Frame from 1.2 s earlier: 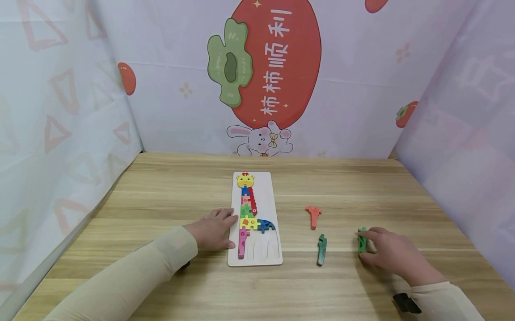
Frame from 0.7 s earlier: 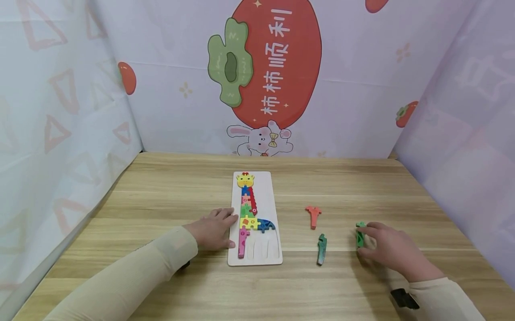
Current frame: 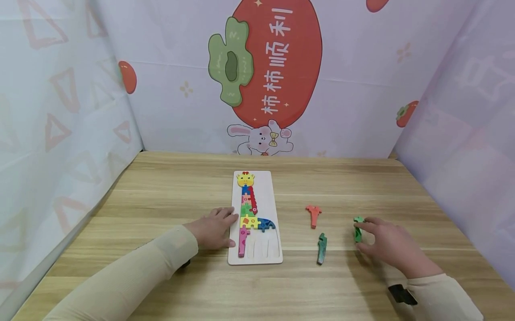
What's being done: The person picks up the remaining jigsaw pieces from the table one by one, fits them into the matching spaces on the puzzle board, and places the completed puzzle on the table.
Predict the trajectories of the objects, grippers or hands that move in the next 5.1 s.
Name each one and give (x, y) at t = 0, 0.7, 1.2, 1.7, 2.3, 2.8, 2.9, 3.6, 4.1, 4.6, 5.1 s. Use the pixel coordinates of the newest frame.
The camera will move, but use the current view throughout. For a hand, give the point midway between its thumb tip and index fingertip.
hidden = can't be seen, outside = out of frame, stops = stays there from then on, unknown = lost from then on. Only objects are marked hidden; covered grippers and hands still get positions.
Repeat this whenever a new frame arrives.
light green giraffe leg puzzle piece: (358, 229) (353, 225) (349, 224) (345, 221) (340, 218) (334, 216) (333, 216) (324, 214) (319, 212) (314, 212) (307, 211)
right hand: (358, 238) (352, 235) (348, 233) (344, 229) (339, 227) (333, 226) (332, 225) (323, 223) (318, 222) (313, 221) (307, 221)

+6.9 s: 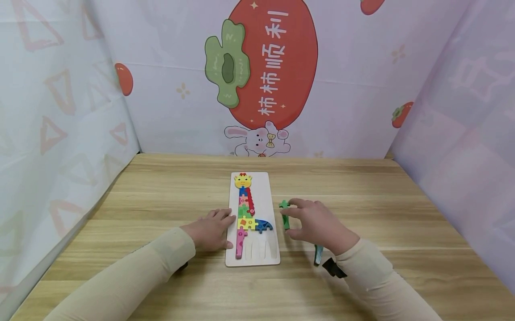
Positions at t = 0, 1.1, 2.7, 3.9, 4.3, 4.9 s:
light green giraffe leg puzzle piece: (286, 215) (277, 218) (269, 223) (262, 226) (260, 226) (257, 228)
right hand: (283, 226) (275, 231) (267, 235) (260, 239) (258, 239) (254, 240)

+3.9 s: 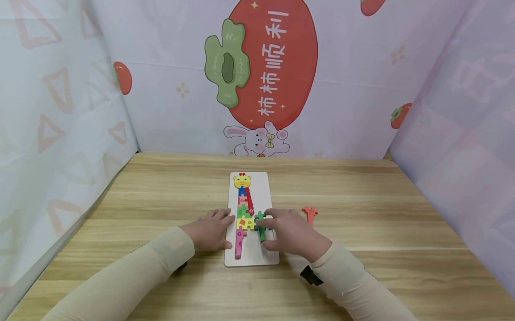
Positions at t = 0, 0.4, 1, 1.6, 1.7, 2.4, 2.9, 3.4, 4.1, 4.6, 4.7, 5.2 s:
light green giraffe leg puzzle piece: (262, 226) (259, 226) (257, 228) (253, 231) (253, 231) (252, 235) (251, 237) (250, 239) stops
right hand: (259, 239) (258, 239) (254, 240) (250, 244) (250, 244) (248, 247) (246, 249) (245, 250) stops

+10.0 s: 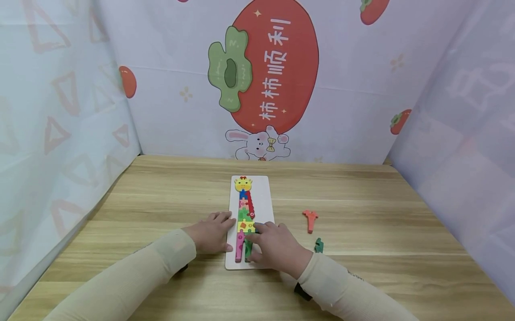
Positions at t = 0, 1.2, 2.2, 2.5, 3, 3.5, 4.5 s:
right hand: (246, 253) (244, 240) (258, 230) (264, 228) (271, 227) (276, 225) (285, 221)

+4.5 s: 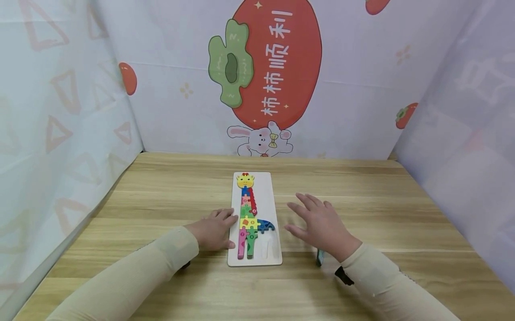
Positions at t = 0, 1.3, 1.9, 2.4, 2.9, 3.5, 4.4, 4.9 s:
right hand: (287, 218) (300, 219) (305, 218) (308, 218) (311, 218) (311, 219) stops

